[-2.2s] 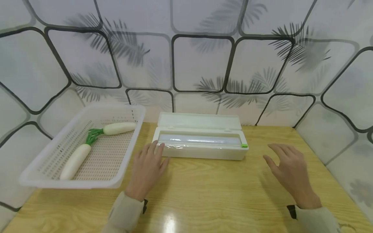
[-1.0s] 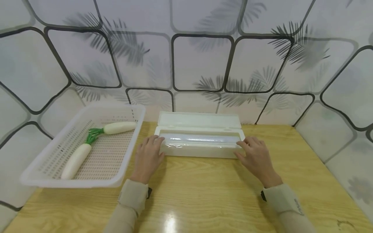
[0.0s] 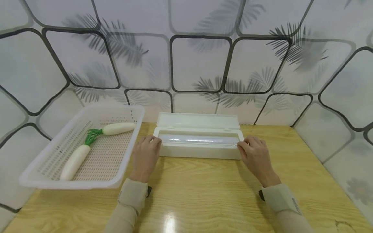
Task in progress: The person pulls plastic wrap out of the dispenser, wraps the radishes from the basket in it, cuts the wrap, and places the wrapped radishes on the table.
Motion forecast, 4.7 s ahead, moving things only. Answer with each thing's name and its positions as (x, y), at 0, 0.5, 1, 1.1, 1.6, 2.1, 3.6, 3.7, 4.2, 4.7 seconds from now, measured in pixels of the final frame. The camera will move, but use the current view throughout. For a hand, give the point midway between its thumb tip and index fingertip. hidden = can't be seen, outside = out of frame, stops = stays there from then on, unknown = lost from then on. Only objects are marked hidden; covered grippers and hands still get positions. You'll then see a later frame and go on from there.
clear plastic wrap sheet: (199, 142) (199, 138) (200, 137) (200, 137) (200, 136) (200, 136) (202, 131) (201, 131) (202, 133) (202, 147)
left hand: (160, 142) (159, 137) (159, 133) (159, 132) (158, 132) (156, 132) (149, 124) (149, 124) (146, 124) (143, 149)
right hand: (239, 145) (240, 137) (241, 133) (241, 133) (244, 133) (247, 132) (261, 122) (262, 121) (268, 121) (271, 150)

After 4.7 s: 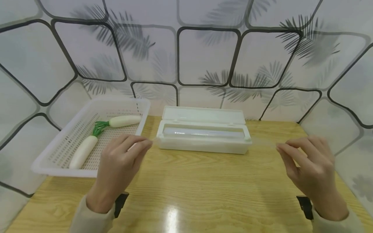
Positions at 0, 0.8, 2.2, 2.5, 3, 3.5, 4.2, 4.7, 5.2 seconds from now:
clear plastic wrap sheet: (209, 140) (209, 156) (203, 172) stops
left hand: (151, 141) (149, 172) (150, 202) (151, 205) (157, 203) (155, 205) (152, 215) (150, 212) (142, 185)
right hand: (278, 144) (281, 179) (255, 211) (248, 223) (253, 228) (254, 228) (256, 231) (259, 223) (256, 174)

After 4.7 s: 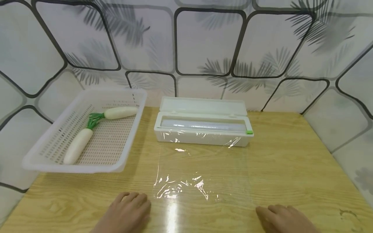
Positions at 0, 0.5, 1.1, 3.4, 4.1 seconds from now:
white radish with green leaves: (79, 144) (79, 144) (79, 144) (86, 114) (111, 116)
left hand: (148, 209) (138, 185) (102, 142) (83, 117) (109, 115)
right hand: (258, 219) (258, 171) (257, 148) (254, 137) (254, 137)

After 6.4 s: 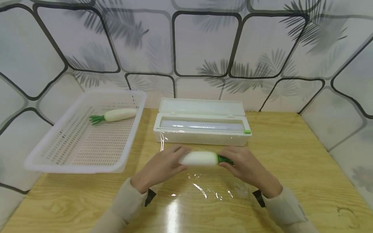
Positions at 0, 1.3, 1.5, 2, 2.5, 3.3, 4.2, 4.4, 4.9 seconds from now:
white radish with green leaves: (202, 159) (203, 176) (202, 177) (201, 180) (201, 180) (201, 180) (201, 175) (200, 173) (200, 171)
clear plastic wrap sheet: (203, 171) (203, 171) (203, 171) (203, 171) (203, 171) (202, 164) (202, 158) stops
left hand: (190, 160) (187, 174) (185, 174) (172, 185) (162, 193) (159, 193) (160, 175) (160, 171) (163, 172)
right hand: (218, 161) (219, 179) (220, 179) (222, 181) (240, 198) (245, 202) (247, 177) (244, 171) (241, 171)

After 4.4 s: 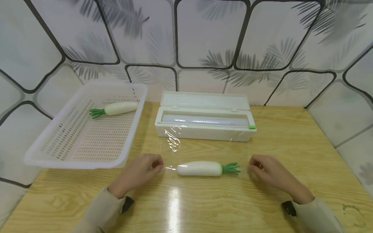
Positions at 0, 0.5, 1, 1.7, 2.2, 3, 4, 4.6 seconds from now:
left hand: (162, 168) (165, 167) (166, 172) (182, 179) (182, 172) (184, 169) (186, 166) (184, 164)
right hand: (249, 168) (245, 167) (244, 171) (227, 180) (225, 173) (226, 174) (226, 167) (224, 166)

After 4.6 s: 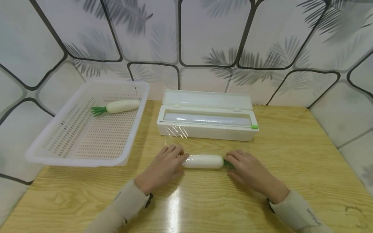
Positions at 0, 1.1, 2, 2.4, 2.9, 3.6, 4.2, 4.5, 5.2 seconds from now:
white radish with green leaves: (206, 162) (206, 154) (206, 150) (206, 146) stops
left hand: (186, 163) (186, 152) (189, 150) (190, 147) (194, 144) (181, 127) (163, 121) stops
right hand: (226, 165) (221, 156) (218, 152) (217, 148) (217, 144) (237, 132) (255, 126) (253, 128) (247, 127)

